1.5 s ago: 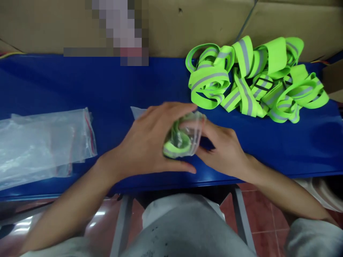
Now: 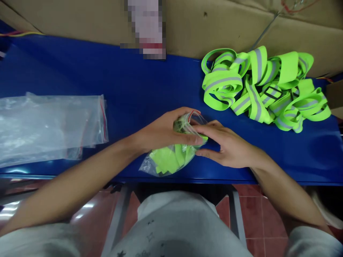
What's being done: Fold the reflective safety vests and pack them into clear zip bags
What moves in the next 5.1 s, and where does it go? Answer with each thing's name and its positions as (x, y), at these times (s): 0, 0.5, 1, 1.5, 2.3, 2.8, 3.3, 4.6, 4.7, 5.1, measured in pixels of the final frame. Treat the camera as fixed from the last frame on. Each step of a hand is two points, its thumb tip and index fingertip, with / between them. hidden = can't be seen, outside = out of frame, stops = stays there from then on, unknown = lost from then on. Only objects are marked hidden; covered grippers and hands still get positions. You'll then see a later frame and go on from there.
clear zip bag with folded neon vest: (173, 148) (180, 154) (177, 154) (189, 148) (190, 132) (195, 136) (193, 144) (190, 158) (189, 153) (187, 145)
left hand: (205, 143)/(203, 116) (206, 131)/(209, 118) (206, 147)/(212, 116) (211, 146)/(207, 114) (188, 102)/(191, 104) (190, 105)/(194, 107) (198, 114)/(198, 115) (190, 124)/(197, 126) (187, 121)/(194, 122) (186, 112)/(187, 115)
right hand: (195, 153)/(186, 134) (205, 153)/(198, 133) (199, 155)/(192, 151) (201, 131)/(207, 129) (221, 113)/(224, 117) (220, 114)/(222, 119) (210, 121)/(213, 124) (207, 130)/(203, 127) (209, 126)/(206, 125) (211, 118)/(208, 115)

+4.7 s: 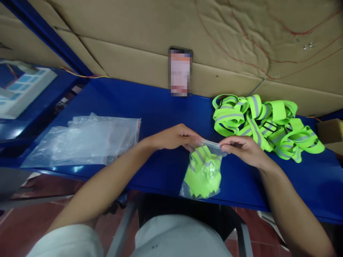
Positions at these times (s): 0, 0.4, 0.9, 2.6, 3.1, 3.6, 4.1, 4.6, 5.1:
clear zip bag with folded neon vest: (204, 170) (202, 162) (204, 162) hidden (130, 96) stops
neon reflective strap vest: (229, 116) (229, 116) (229, 116) (229, 116) (232, 115) (220, 134) (218, 140) (210, 137) (204, 134)
left hand: (205, 143)/(208, 145) (203, 137)/(202, 138) (202, 133)/(202, 138) unknown
right hand: (220, 149)/(217, 148) (222, 143)/(219, 140) (177, 89)/(177, 91) (204, 184)/(196, 165) (244, 129)/(244, 116) (201, 196)/(196, 188) (220, 146)/(221, 131) (231, 136)/(234, 115) (267, 118)/(266, 121)

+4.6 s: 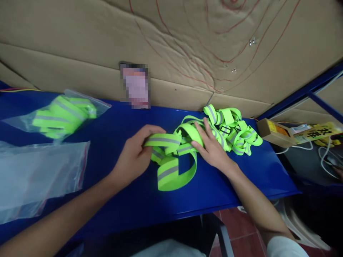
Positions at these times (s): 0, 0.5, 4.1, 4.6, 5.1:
neon reflective strap vest: (176, 148) (170, 146) hidden (114, 147) (155, 132)
left hand: (150, 148)/(164, 137) (138, 140)/(138, 131) unknown
right hand: (193, 144)/(193, 124) (219, 124)/(220, 127) (190, 205)/(178, 152) (180, 168)/(176, 153) (224, 132)/(225, 122)

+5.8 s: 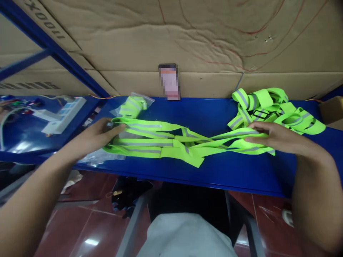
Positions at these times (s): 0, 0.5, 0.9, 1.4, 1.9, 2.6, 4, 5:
neon reflective strap vest: (183, 143) (186, 147) (184, 145) (190, 147) (194, 154) (188, 150) (182, 155) (176, 166)
right hand: (246, 139)/(245, 132) (255, 151)/(255, 140) (240, 167)/(233, 150) (263, 180)/(254, 173) (271, 183)/(270, 164) (273, 170)/(265, 169) (267, 219)/(248, 200) (197, 159)/(196, 144)

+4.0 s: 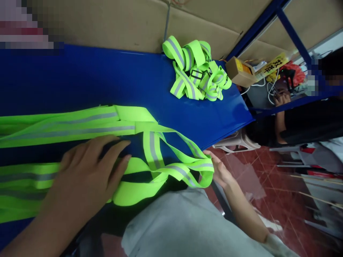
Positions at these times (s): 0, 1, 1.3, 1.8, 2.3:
neon reflective strap vest: (126, 153) (122, 182) (126, 178) (129, 181) (143, 173)
left hand: (130, 160)/(129, 143) (40, 181)/(28, 159) (59, 161)/(52, 145) (111, 154)/(101, 135) (143, 144)/(130, 127)
right hand: (220, 162)/(204, 155) (155, 153)/(143, 135) (79, 139)/(76, 134) (126, 128)/(85, 120) (157, 130)/(134, 123)

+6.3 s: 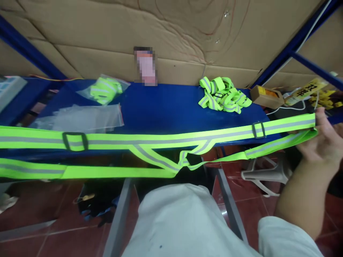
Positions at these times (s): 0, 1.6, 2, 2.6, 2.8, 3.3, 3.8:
neon reflective strap vest: (177, 151) hidden hidden (184, 207) (182, 186) (180, 178) (140, 161)

